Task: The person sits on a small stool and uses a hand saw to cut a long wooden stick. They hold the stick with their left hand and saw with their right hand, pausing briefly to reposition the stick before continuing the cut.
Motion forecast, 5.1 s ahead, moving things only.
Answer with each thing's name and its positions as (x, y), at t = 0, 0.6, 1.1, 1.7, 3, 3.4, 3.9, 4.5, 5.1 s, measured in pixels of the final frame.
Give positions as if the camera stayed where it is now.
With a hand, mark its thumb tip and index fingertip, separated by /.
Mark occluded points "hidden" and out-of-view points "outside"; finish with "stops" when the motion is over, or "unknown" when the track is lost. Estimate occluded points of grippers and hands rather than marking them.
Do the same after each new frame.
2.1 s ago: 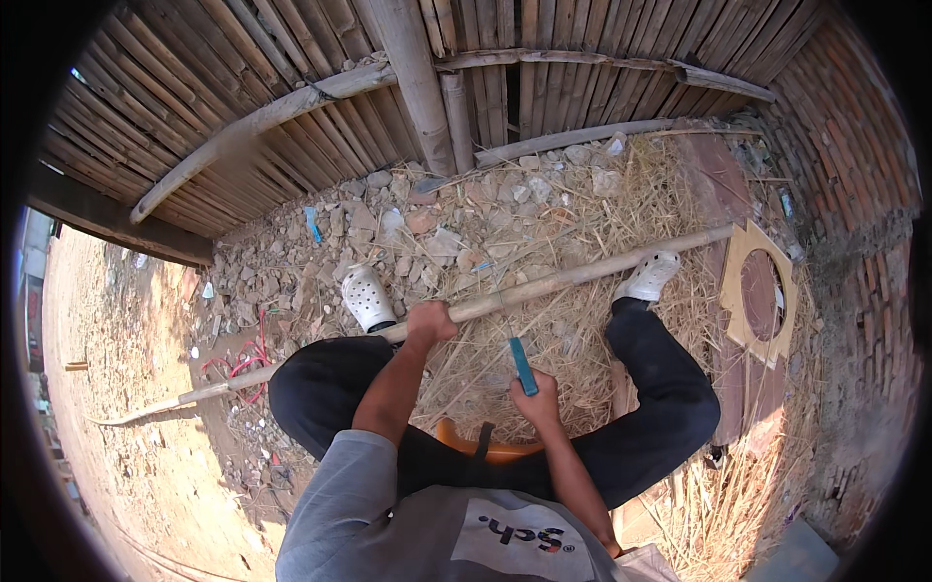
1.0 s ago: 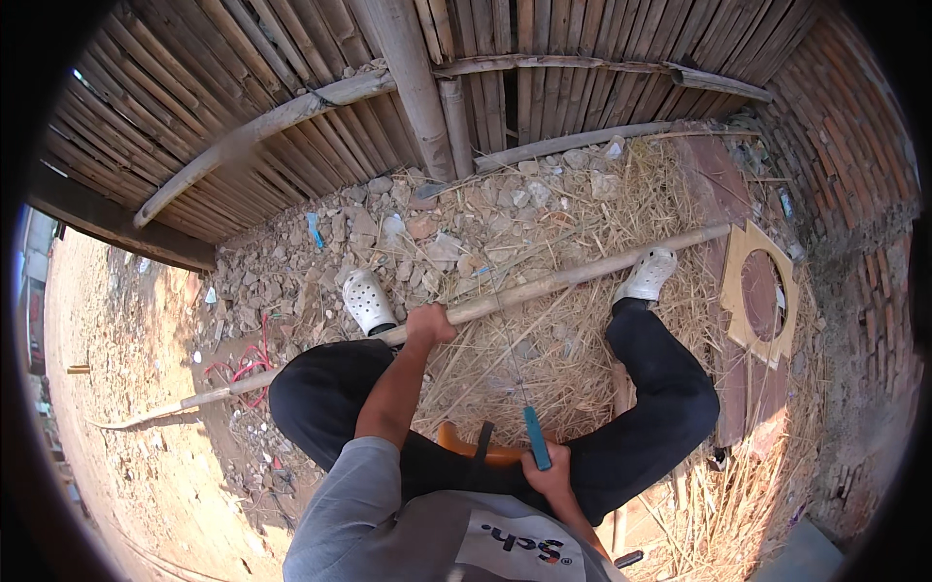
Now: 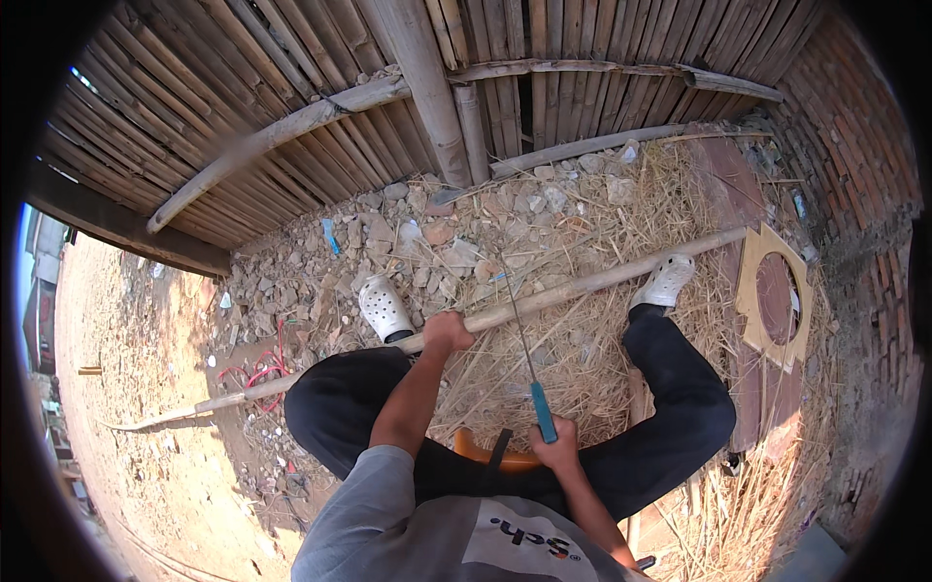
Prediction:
hand saw with teal handle: (529, 362) (539, 342) (529, 349) (563, 343) (532, 301) (521, 285) (533, 378) (529, 397) (506, 317)
long wooden stick: (476, 322) (480, 318) (476, 314) (499, 308) (482, 301) (472, 289) (471, 308) (465, 318) (464, 323)
left hand: (462, 336)/(458, 323) (471, 331)/(464, 320) (466, 327)/(461, 315) (488, 321)/(482, 309) (471, 323)/(466, 312) (466, 311)/(460, 300) (465, 318)/(460, 306) (454, 333)/(450, 322) (453, 335)/(449, 325)
right hand: (533, 426)/(539, 435) (547, 405)/(552, 414) (532, 400)/(537, 407) (560, 379)/(563, 385) (534, 363)/(539, 371) (529, 358)/(532, 364) (540, 420)/(543, 422) (532, 450)/(535, 454) (511, 384)/(517, 394)

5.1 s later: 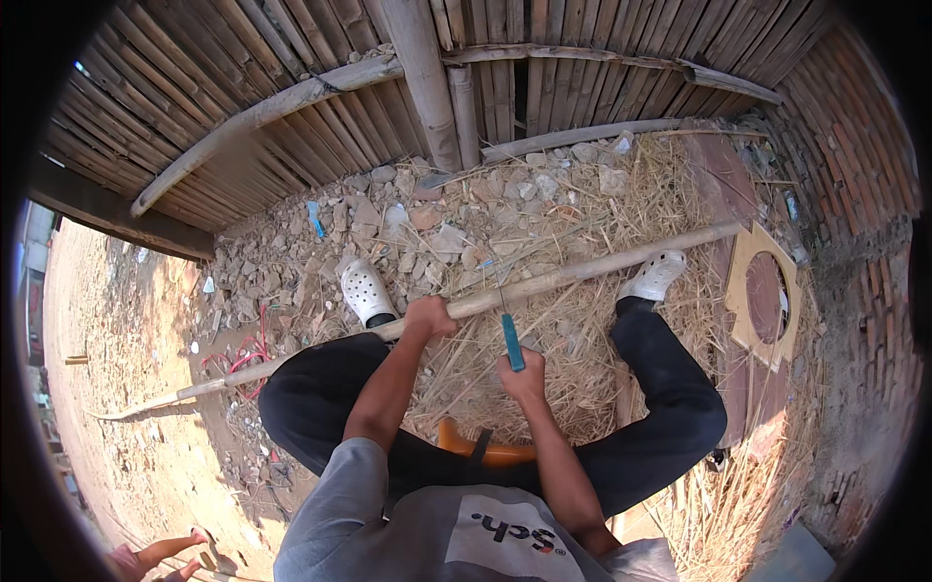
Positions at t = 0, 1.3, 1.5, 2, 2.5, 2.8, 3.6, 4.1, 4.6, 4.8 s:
hand saw with teal handle: (504, 303) (500, 305) (519, 380) (528, 376) (531, 397) (501, 284) (527, 362) (514, 376) (549, 415) (576, 405)
long wooden stick: (457, 308) (455, 305) (453, 306) (461, 306) (454, 311) (455, 299) (468, 306) (452, 298) (448, 340) (465, 344)
left hand: (446, 322)/(442, 311) (444, 323)/(439, 314) (444, 317)/(441, 307) (450, 321)/(447, 310) (444, 323)/(442, 311) (445, 320)/(441, 307) (457, 316)/(455, 305) (442, 314)/(439, 298) (477, 344)/(481, 319) (503, 328)/(514, 323)
right hand: (508, 375)/(515, 386) (503, 366)/(508, 376) (523, 444)/(528, 452) (533, 430)/(539, 439) (532, 450)/(537, 456) (507, 347)/(515, 359) (527, 418)/(535, 426) (520, 444)/(528, 450) (555, 486)/(561, 491) (576, 479)/(581, 484)

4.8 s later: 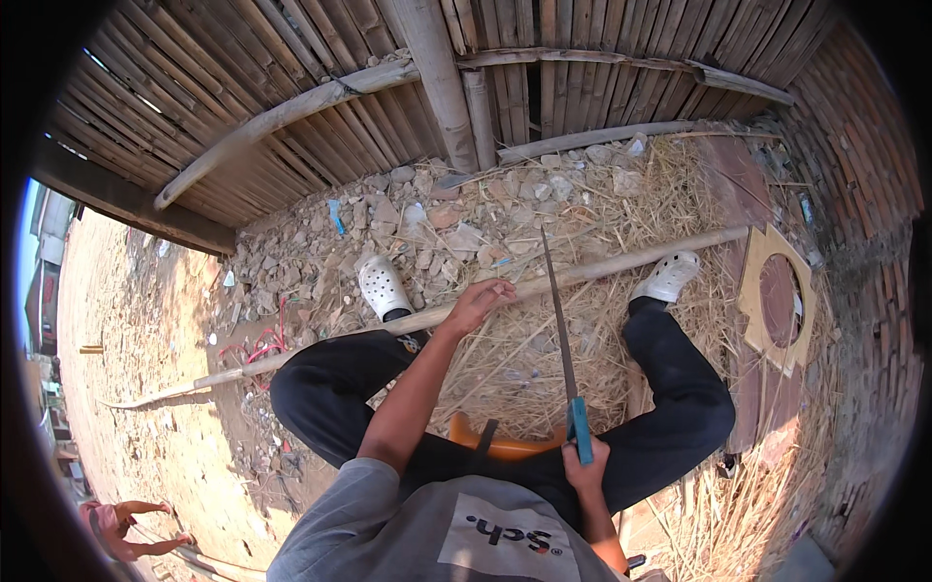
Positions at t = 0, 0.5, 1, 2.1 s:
hand saw with teal handle: (568, 370) (577, 364) (576, 357) (583, 356)
long wooden stick: (466, 307) (478, 307) (480, 304) (490, 301)
left hand: (501, 293)/(512, 291) (507, 300)/(522, 293) (500, 283)/(532, 305) (483, 298)/(481, 283)
right hand: (565, 444)/(570, 449) (575, 434)/(579, 440) (575, 425)/(578, 431) (578, 426)/(582, 428)

